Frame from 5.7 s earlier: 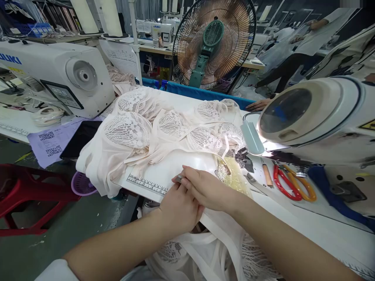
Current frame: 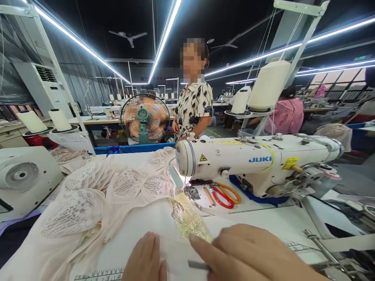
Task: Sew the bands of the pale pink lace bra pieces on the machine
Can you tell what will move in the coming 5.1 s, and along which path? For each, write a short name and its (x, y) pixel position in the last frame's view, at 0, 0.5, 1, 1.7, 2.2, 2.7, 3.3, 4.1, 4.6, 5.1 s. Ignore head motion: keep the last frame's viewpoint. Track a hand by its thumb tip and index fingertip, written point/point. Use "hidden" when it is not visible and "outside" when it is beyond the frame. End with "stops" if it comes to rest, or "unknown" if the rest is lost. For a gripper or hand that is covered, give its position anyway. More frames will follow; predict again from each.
pale pink lace bra piece: (177, 259) outside outside outside outside outside outside outside outside outside
small flat metal blade: hidden (164, 234) (159, 234) (163, 234) (173, 238) (176, 240) (167, 238) (174, 239) (175, 239) (185, 241)
left hand: (157, 259)/(158, 239) (166, 265)/(161, 240) (166, 264)/(161, 240) (165, 264)/(161, 239) (166, 264)/(162, 239) (169, 266)/(169, 242) (175, 273)/(172, 244) (175, 271)/(173, 245) stops

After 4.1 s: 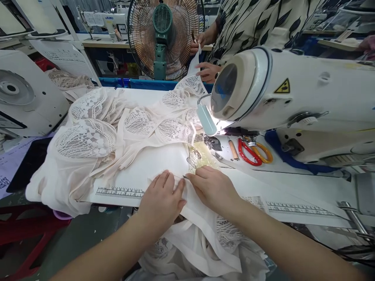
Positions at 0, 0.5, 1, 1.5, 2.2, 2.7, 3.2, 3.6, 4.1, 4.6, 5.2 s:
pale pink lace bra piece: (211, 228) (212, 225) (212, 224) (213, 227) (215, 225) (215, 227) (217, 225) (216, 226) (217, 222) (181, 205) (199, 219)
small flat metal blade: (185, 176) (187, 177) (197, 180) (191, 178) (193, 181) (185, 178) (201, 183) (192, 181) (212, 181) (184, 191) (185, 176)
left hand: (183, 198)/(184, 181) (182, 198)/(183, 180) (182, 198)/(183, 180) (193, 207)/(191, 184) (194, 209)/(195, 186) (196, 210)/(194, 188) (194, 208)/(195, 187) (194, 209)/(195, 186) (189, 207)/(192, 186) (167, 198)/(170, 183) (177, 207)/(171, 184)
right hand: (195, 179)/(188, 180) (198, 180)/(190, 180) (207, 183)/(198, 185) (200, 181)/(191, 179) (205, 185)/(200, 189) (195, 183)/(188, 184) (213, 187)/(206, 191) (203, 185)/(197, 189) (215, 186)/(215, 194) (192, 196)/(190, 199) (190, 182)/(187, 186)

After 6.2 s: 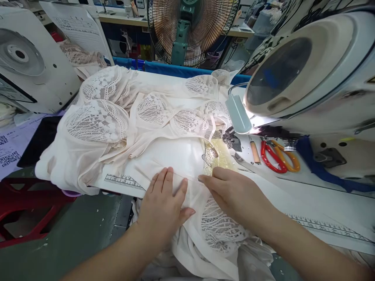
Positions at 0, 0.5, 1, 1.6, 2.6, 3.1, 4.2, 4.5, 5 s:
pale pink lace bra piece: (208, 221) (209, 222) (211, 220) (213, 219) (215, 223) (215, 227) (210, 224) stops
small flat metal blade: (199, 180) (190, 176) (206, 182) (210, 184) (220, 186) (206, 183) (214, 186) (199, 183) (202, 186)
left hand: (191, 208)/(186, 181) (199, 213)/(200, 185) (199, 214)/(200, 187) (198, 213)/(200, 187) (196, 211)/(198, 189) (206, 213)/(203, 191) (194, 207)/(198, 189) stops
right hand: (211, 184)/(201, 182) (201, 182)/(190, 179) (219, 187)/(210, 188) (224, 190)/(216, 192) (228, 190)/(220, 192) (217, 187)/(208, 187) (220, 187)/(216, 194) (210, 186)/(201, 187) (215, 190)/(206, 192)

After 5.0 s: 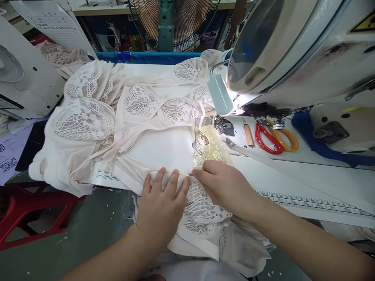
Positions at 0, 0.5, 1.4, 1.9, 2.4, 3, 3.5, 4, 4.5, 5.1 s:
pale pink lace bra piece: (196, 211) (196, 210) (189, 216) (190, 215) (190, 215) (191, 211) (192, 212) (193, 211) (194, 212) (198, 222)
small flat metal blade: (192, 174) (192, 173) (196, 178) (182, 174) (178, 172) (186, 174) (191, 175) (187, 174) (214, 173) (190, 176)
left hand: (183, 193)/(189, 179) (182, 193)/(188, 179) (180, 195)/(182, 177) (187, 198)/(187, 179) (186, 199)/(187, 179) (183, 198)/(188, 180) (183, 197)/(188, 179) (184, 196)/(189, 179) (188, 197)/(190, 181) (201, 208)/(202, 186)
right hand: (203, 177)/(196, 180) (205, 176)/(196, 178) (201, 179)/(196, 182) (195, 179)/(188, 180) (186, 176)/(182, 177) (195, 177)/(187, 176) (206, 179)/(197, 180) (199, 177)/(194, 181) (225, 180)/(216, 181) (201, 179)/(194, 181)

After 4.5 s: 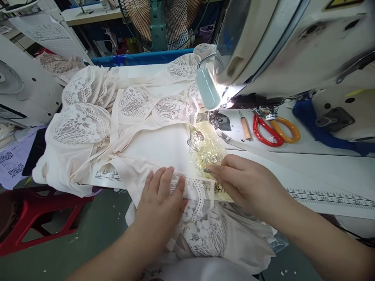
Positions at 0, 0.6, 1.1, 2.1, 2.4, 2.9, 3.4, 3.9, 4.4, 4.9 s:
pale pink lace bra piece: (189, 209) (195, 220) (195, 215) (195, 216) (196, 216) (158, 194) (187, 194) (185, 211) (185, 206) (184, 204)
small flat metal blade: (208, 170) (185, 174) (204, 172) (198, 174) (194, 175) (212, 174) (199, 177) (201, 173) (202, 173) (198, 173)
left hand: (183, 195)/(185, 179) (198, 206)/(198, 183) (197, 208)/(199, 183) (204, 212)/(202, 182) (204, 214)/(204, 182) (193, 199)/(203, 186) (187, 197)/(195, 181) (212, 213)/(201, 180) (209, 212)/(203, 181) (211, 210)/(204, 179)
right hand: (218, 176)/(211, 178) (196, 177)/(189, 179) (218, 176)/(210, 179) (208, 177)/(201, 178) (206, 176)/(204, 182) (222, 176)/(215, 179) (209, 182)/(209, 186) (212, 177)/(201, 173) (213, 178)/(205, 178) (206, 174)/(207, 183)

